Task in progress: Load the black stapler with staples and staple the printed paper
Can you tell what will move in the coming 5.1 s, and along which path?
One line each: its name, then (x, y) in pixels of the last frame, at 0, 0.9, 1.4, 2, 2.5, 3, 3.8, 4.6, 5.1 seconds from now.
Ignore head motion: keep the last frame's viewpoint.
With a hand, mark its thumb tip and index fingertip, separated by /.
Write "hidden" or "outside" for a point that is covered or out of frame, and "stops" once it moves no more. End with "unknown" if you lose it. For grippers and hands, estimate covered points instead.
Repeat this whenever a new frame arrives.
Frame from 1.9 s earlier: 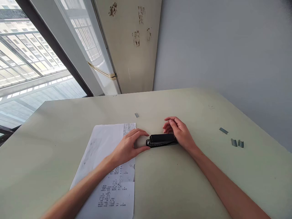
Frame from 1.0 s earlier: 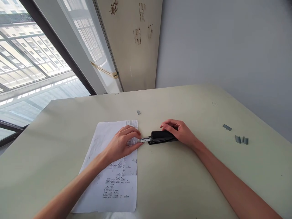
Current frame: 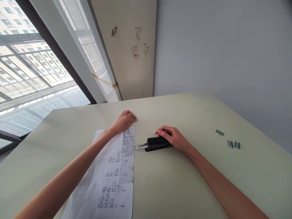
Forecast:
short staple strip: (136, 127) (137, 146) (140, 147) (140, 147) (140, 148) (140, 148) hidden hidden hidden
left hand: (137, 119)/(136, 120) (135, 146)/(137, 144) (139, 149)/(142, 146) (139, 149)/(141, 146) (139, 149)/(141, 146) (137, 148)/(139, 147) (139, 152)/(141, 147) (155, 156)/(152, 147) (158, 154)/(154, 146)
right hand: (158, 130)/(157, 136) (158, 131)/(157, 137) (159, 131)/(158, 137) (159, 131)/(158, 137) (159, 131)/(158, 137) (159, 131)/(158, 137) (158, 131)/(158, 138) (167, 122)/(159, 132) (171, 120)/(160, 129)

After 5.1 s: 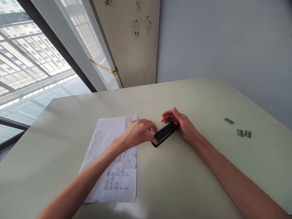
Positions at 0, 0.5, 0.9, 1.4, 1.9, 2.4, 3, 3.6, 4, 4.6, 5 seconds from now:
black stapler: (165, 133) (162, 137) (161, 137) (163, 137) (166, 141) (158, 143) (156, 144) stops
printed paper: (113, 156) (112, 157) (116, 161) (129, 168) (132, 168) (134, 165) (140, 162) (142, 163) stops
left hand: (160, 142)/(155, 135) (117, 118)/(117, 116) (121, 118)/(116, 122) (131, 118)/(126, 124) (130, 119)/(129, 119) (141, 182)/(150, 160) (148, 176)/(155, 154) (149, 175)/(155, 154) stops
right hand: (175, 107)/(162, 117) (161, 119)/(160, 125) (160, 120)/(160, 126) (161, 120)/(160, 125) (164, 124)/(165, 127) (145, 122)/(147, 123) (144, 125)/(147, 122) stops

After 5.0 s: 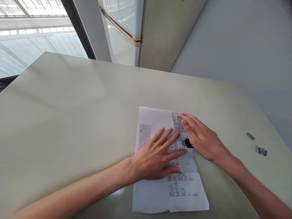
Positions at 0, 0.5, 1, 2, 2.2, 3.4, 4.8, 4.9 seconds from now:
black stapler: (189, 144) (188, 144) (213, 138) (197, 134) (199, 130) (230, 113) (180, 128) (181, 127)
printed paper: (167, 158) (167, 159) (166, 157) (147, 148) (148, 144) (204, 134) (223, 135) (223, 135)
left hand: (183, 174)/(187, 152) (181, 173)/(186, 151) (181, 169)/(187, 146) (158, 155)/(169, 142) (154, 148)/(165, 127) (198, 129)/(194, 107) (153, 108)/(148, 114) (152, 107)/(147, 114)
right hand: (183, 121)/(177, 117) (181, 123)/(177, 117) (176, 125)/(173, 114) (214, 125)/(202, 133) (216, 121)/(207, 131) (230, 113)/(227, 110) (189, 121)/(179, 120) (203, 113)/(187, 116)

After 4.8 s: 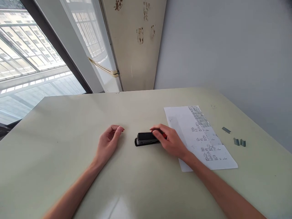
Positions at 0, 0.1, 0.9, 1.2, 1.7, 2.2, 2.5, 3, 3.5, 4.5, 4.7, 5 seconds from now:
black stapler: (149, 139) (151, 138) (150, 138) (150, 138) (149, 138) (147, 144) (146, 153) (152, 140) (152, 138) (152, 149) (149, 154) (146, 158)
short staple strip: hidden hidden hidden hidden hidden hidden hidden (116, 137) (118, 142) (114, 145) (118, 147) (122, 151)
left hand: (122, 127)/(123, 132) (122, 126)/(123, 132) (115, 123)/(117, 131) (100, 121)/(110, 129) (107, 121)/(115, 130) (116, 127)/(123, 130) (119, 130)/(126, 130) (116, 129)/(123, 130) (127, 138)/(129, 126) (129, 155)/(126, 149) (133, 159)/(129, 151) (135, 163)/(133, 154)
right hand: (153, 131)/(150, 132) (163, 122)/(156, 127) (160, 124)/(158, 126) (160, 124)/(158, 126) (157, 128)/(155, 129) (145, 145)/(146, 139) (144, 144)/(141, 150) (150, 136)/(149, 135) (150, 139)/(153, 132) (149, 153)/(148, 144) (146, 158)/(144, 148) (144, 162)/(142, 152)

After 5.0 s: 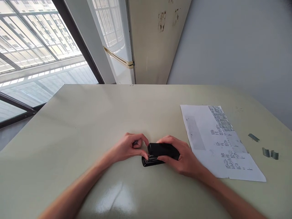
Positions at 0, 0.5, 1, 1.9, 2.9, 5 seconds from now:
black stapler: (162, 154) (163, 139) (139, 106) (139, 104) stops
short staple strip: (136, 143) (127, 126) (124, 124) (179, 134) (267, 148) hidden
left hand: (150, 157)/(146, 147) (130, 116)/(134, 120) (119, 113)/(132, 115) (107, 128)/(144, 126) (131, 118)/(136, 119) (117, 113)/(132, 117)
right hand: (159, 157)/(157, 146) (161, 142)/(161, 134) (138, 108)/(138, 102) (177, 137)/(176, 133) (275, 147)/(274, 147) unknown

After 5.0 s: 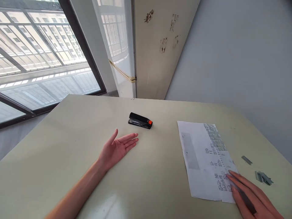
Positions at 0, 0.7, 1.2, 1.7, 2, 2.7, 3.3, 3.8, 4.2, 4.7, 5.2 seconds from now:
printed paper: (208, 159) (208, 159) (208, 160) (187, 181) (164, 195) (147, 195) stops
bunch of staple strips: (264, 178) (264, 178) (264, 178) (264, 178) (264, 178) (264, 178) (264, 175) (219, 144) (177, 127) (159, 121) (157, 123)
left hand: (120, 130)/(134, 135) (122, 130)/(124, 133) (123, 137)/(108, 143) (127, 140)/(114, 147) (133, 144)/(120, 150) (133, 149)/(123, 151) (131, 145)/(119, 147) (131, 145)/(123, 147) (132, 150)/(129, 146) stops

